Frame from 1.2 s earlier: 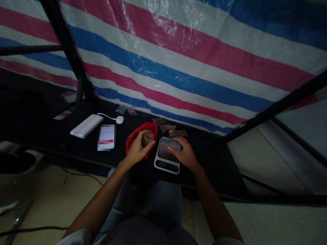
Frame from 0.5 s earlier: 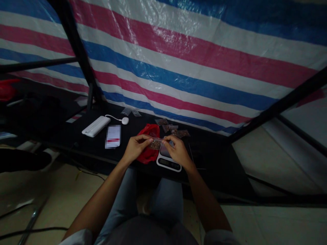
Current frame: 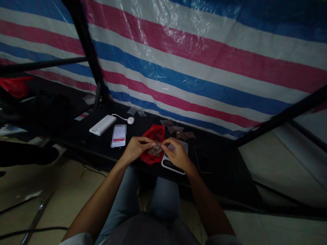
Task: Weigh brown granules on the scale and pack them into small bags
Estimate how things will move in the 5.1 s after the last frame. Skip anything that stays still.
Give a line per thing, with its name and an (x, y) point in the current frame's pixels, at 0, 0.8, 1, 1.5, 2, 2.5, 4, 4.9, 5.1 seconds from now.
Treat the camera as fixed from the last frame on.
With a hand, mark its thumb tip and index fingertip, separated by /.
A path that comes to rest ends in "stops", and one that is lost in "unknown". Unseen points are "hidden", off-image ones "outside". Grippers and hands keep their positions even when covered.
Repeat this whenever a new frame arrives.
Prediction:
small clear bag of brown granules: (156, 149) (165, 156) (166, 154) (165, 154) (176, 128) (164, 128) stops
red plastic bag of granules: (152, 142) (152, 142) (152, 142) (152, 142) (151, 144) (148, 143) (145, 141) (149, 144) (150, 143)
left hand: (158, 144)/(157, 144) (165, 149)/(165, 151) (166, 147)/(165, 150) (167, 150)/(166, 152) (162, 128)/(159, 120) (149, 126)/(149, 125) (135, 137)/(136, 135) (143, 154)/(146, 143) (150, 149)/(154, 140)
right hand: (163, 145)/(162, 147) (171, 153)/(170, 156) (172, 153)/(172, 156) (169, 151)/(169, 155) (179, 128)/(178, 129) (157, 146)/(163, 138) (157, 152)/(153, 144) (158, 148)/(157, 145) (158, 141)/(153, 141)

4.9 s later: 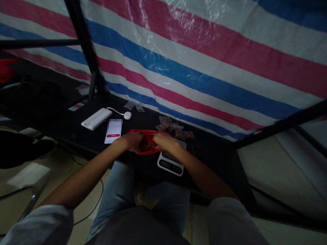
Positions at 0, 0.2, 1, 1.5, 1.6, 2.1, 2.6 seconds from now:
small clear bag of brown granules: (179, 135) (179, 135) (188, 130) (154, 148) (152, 150) (153, 157) (151, 154)
left hand: (139, 152)/(143, 141) (146, 148)/(151, 139) (158, 137)/(156, 143) (158, 145)/(155, 154) (155, 148)/(152, 157) (148, 154)/(146, 161) (152, 158)/(153, 151)
right hand: (155, 148)/(154, 144) (155, 140)/(151, 140) (187, 126)/(187, 129) (151, 154)/(155, 153) (149, 155)/(153, 155) (155, 156)/(158, 160) (158, 154)/(158, 160)

